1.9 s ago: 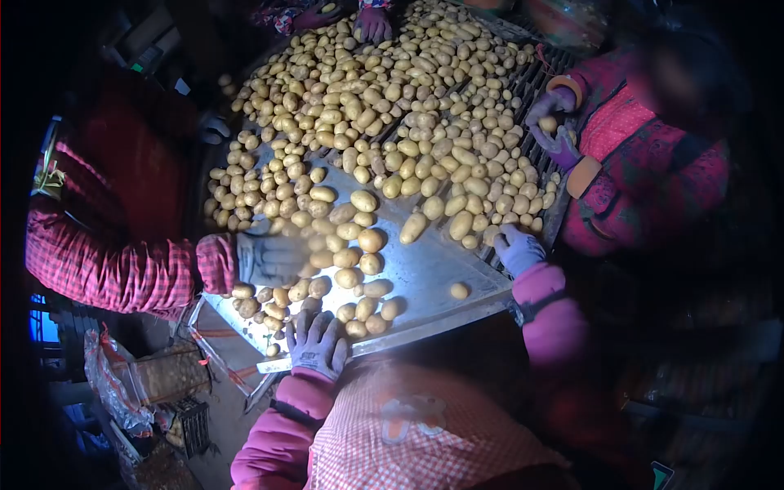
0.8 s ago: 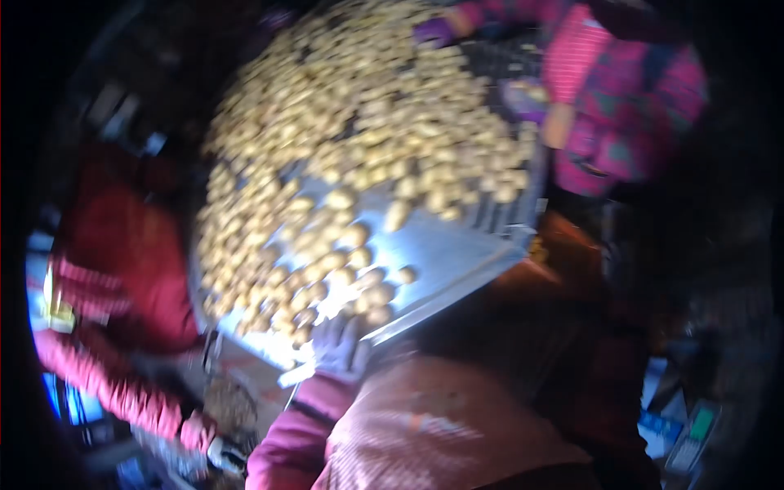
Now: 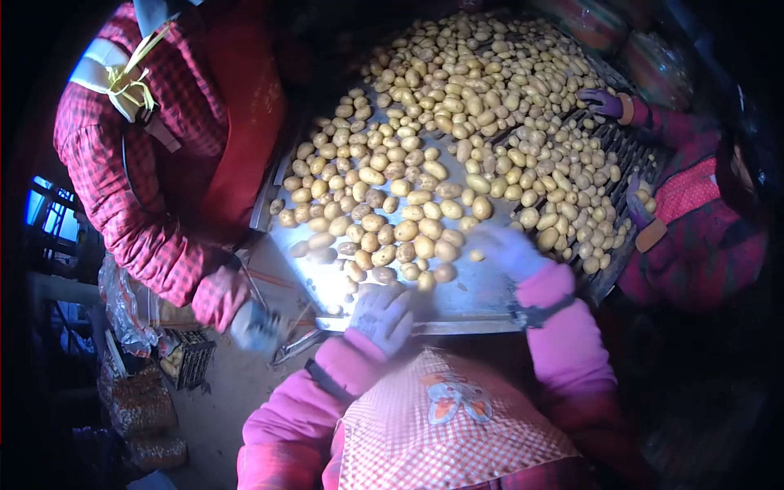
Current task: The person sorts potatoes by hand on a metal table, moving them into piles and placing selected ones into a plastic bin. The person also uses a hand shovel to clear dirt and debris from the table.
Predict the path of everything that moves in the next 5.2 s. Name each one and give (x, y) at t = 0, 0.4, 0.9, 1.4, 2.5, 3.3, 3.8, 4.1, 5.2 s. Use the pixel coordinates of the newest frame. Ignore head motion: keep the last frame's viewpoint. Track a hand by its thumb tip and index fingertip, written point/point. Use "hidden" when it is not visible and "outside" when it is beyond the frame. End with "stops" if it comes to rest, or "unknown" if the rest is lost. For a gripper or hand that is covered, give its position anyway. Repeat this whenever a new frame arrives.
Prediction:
handful of yellow potatoes: hidden hidden (430, 283) (437, 283) (439, 289) (449, 280) (403, 305) (367, 312) (422, 271)
handful of large yellow potatoes: hidden hidden hidden hidden hidden hidden hidden (419, 289) (472, 281)
left hand: (414, 321)/(417, 295) (424, 334)/(424, 318) (420, 273)/(443, 276) (432, 275)/(442, 278) (417, 265)/(450, 258) (431, 263)/(453, 257) (390, 282)/(421, 275) (346, 295)/(368, 287) (422, 262)/(432, 253)
right hand: (476, 247)/(468, 235) (503, 242)/(492, 226) (454, 303)/(458, 263) (512, 260)/(512, 246) (477, 233)/(470, 218) (474, 242)/(463, 221) (417, 277)/(411, 254) (394, 261)/(397, 241) (495, 265)/(456, 265)

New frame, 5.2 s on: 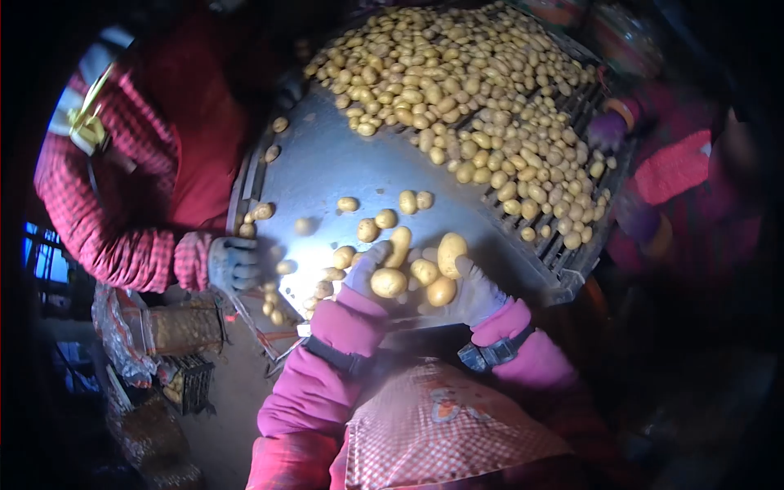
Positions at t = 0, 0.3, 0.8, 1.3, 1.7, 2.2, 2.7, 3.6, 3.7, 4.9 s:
handful of yellow potatoes: (392, 267) (446, 267) (538, 292) (594, 326) hidden hidden hidden hidden hidden hidden
handful of large yellow potatoes: (441, 271) (496, 297) (568, 321) (603, 349) (611, 394) (615, 431) (609, 338) hidden hidden hidden
left hand: (391, 257)/(401, 247) (432, 250)/(444, 238) (531, 272)/(546, 270) (597, 323)/(597, 302) (631, 397)/(629, 397) (587, 407)/(604, 390) (495, 305)/(498, 274) (471, 294)/(463, 272) (472, 294)/(467, 275) (429, 283)/(417, 253)
right hand: (462, 252)/(423, 256) (522, 282)/(479, 275) (598, 312)/(559, 295) (627, 344)/(601, 329) (612, 420)/(607, 406) (616, 437)/(611, 425) (619, 335)/(608, 333) (591, 330)/(590, 331) (595, 322)/(594, 321) (537, 260)/(540, 255)

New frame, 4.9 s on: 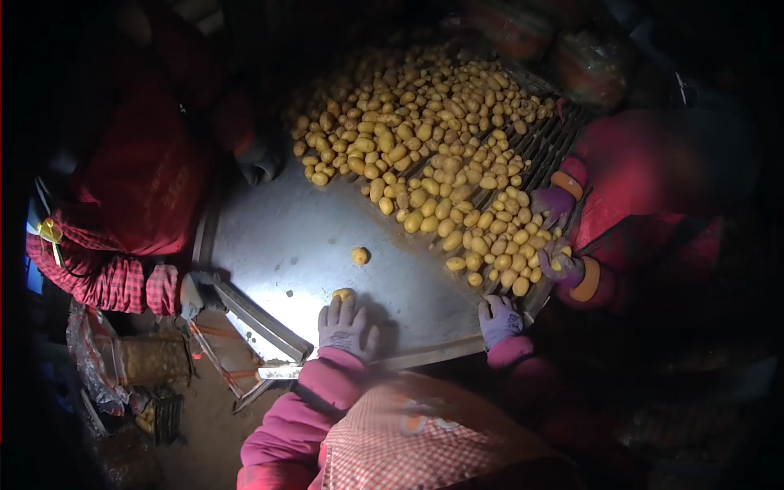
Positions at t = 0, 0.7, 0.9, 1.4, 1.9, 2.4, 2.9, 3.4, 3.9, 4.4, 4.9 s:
small pile of yellow potatoes: (502, 255) (502, 255) (493, 261) (464, 281) (434, 319) (408, 323) (366, 328) stops
left hand: (376, 332)/(365, 304) (363, 363)/(356, 339) (371, 356)/(360, 328) (413, 349)/(407, 307) (407, 354)/(400, 317) (395, 363)/(390, 330) (327, 346)/(306, 318) (326, 339)/(304, 312) (325, 337)/(304, 311) (325, 337)/(305, 313) (325, 338)/(307, 319)
right hand: (483, 304)/(488, 298) (503, 228)/(523, 212) (499, 221)/(519, 207) (469, 243)/(490, 232) (512, 283)/(522, 274) (415, 315)/(431, 289) (488, 217)/(505, 207) (398, 230)/(410, 206) (398, 191)/(415, 166) (391, 236)/(385, 214) (415, 286)/(406, 257)

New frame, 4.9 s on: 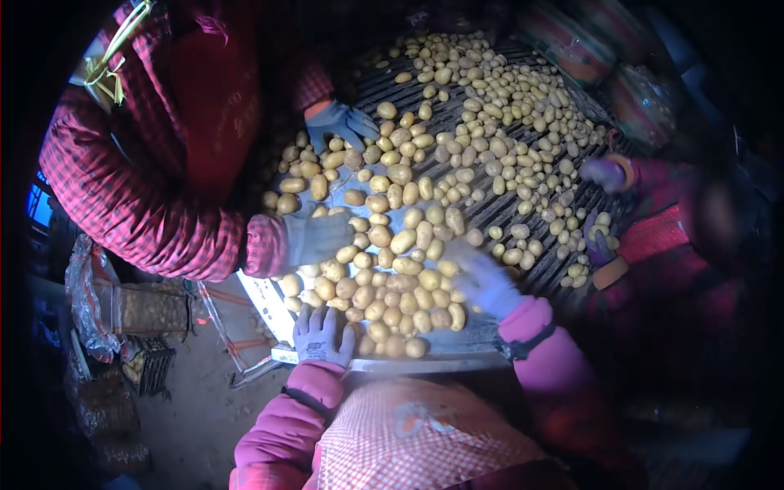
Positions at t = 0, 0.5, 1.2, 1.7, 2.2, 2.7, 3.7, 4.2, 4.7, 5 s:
handful of brownish potatoes: hidden hidden hidden hidden hidden hidden (390, 307) (371, 313) (400, 319) (429, 310)
left hand: (349, 332)/(332, 309) (347, 334)/(332, 312) (350, 333)/(334, 311) (357, 324)/(340, 296) (450, 313)/(436, 279) (393, 323)/(400, 309) (363, 291)/(401, 279) (335, 303)/(365, 287) (368, 298)/(399, 287) (414, 290)/(433, 283)
right hand: (452, 295)/(448, 263) (440, 324)/(443, 301) (452, 299)/(456, 278) (424, 281)/(417, 255) (486, 298)/(481, 291) (410, 219)/(407, 197) (444, 242)/(442, 221) (461, 179)/(463, 156) (452, 199)/(448, 172) (461, 160)/(462, 151)

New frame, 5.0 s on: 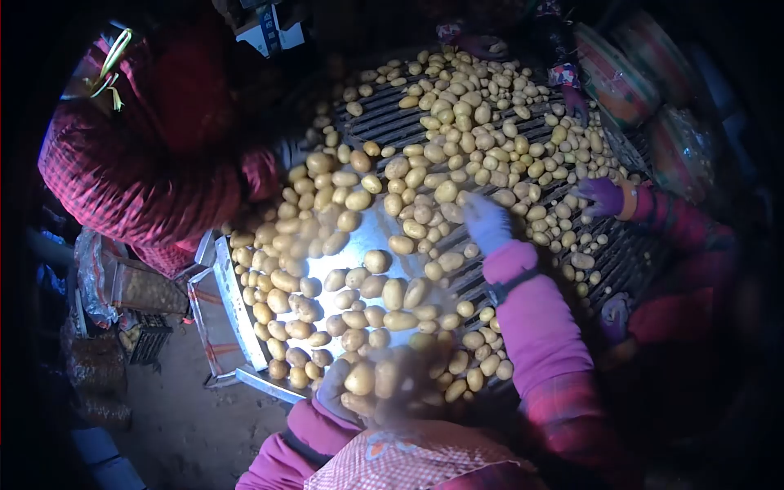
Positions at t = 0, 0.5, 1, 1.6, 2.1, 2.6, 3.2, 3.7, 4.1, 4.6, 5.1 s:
handful of brownish potatoes: (370, 383) (340, 340) (354, 347) (352, 361) (372, 364) (339, 376) (305, 393) (319, 378) (319, 345) (323, 335) (382, 357)
left hand: (354, 362)/(386, 353) (306, 323)/(351, 313) (317, 328)/(359, 313) (317, 339)/(363, 329) (340, 340)/(387, 340) (311, 350)/(349, 342) (275, 369)/(305, 360) (283, 357)/(321, 344) (291, 322)/(319, 313) (292, 285)/(328, 284) (352, 300)/(386, 298)
right hand: (461, 206)/(465, 195) (393, 301)/(393, 285) (490, 209)/(496, 188) (507, 234)/(503, 217) (402, 350)/(408, 321) (449, 355)/(449, 338) (413, 368)/(412, 350) (397, 364)/(386, 354) (369, 386)/(365, 365) (347, 357)/(345, 333) (422, 376)/(406, 359)

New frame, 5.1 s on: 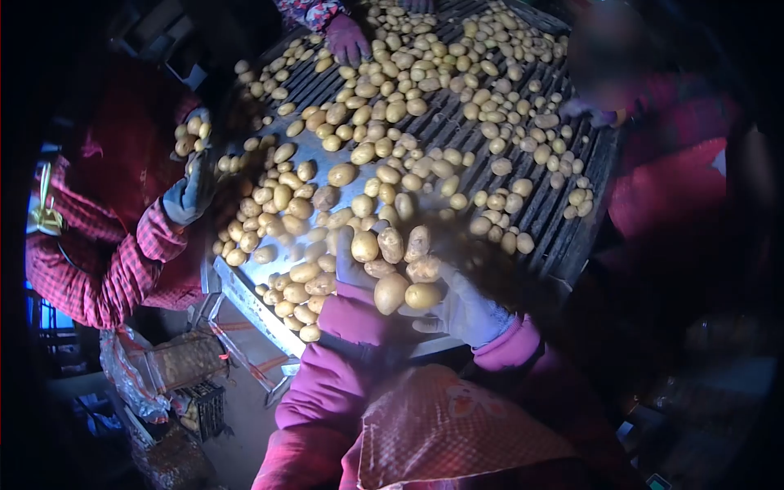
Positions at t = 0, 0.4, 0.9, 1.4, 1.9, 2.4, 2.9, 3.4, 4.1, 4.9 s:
handful of brownish potatoes: (396, 267) (499, 284) (649, 314) hidden hidden hidden hidden hidden hidden hidden
left hand: (344, 229)/(374, 214) (485, 242)/(512, 240) (649, 290)/(644, 299) (584, 297)/(581, 297) (475, 375)/(480, 370) (400, 386)/(397, 360) (384, 367)/(385, 344) (375, 348)/(371, 333) (349, 364)/(346, 352) (333, 350)/(333, 329)
right hand: (439, 264)/(420, 260) (524, 295)/(506, 281) (654, 333)/(655, 321) (602, 317)/(599, 310) (563, 325)/(559, 310) (451, 323)/(463, 313) (479, 255)/(473, 245) (452, 278)/(446, 269) (430, 266)/(422, 240) (394, 305)/(391, 310)

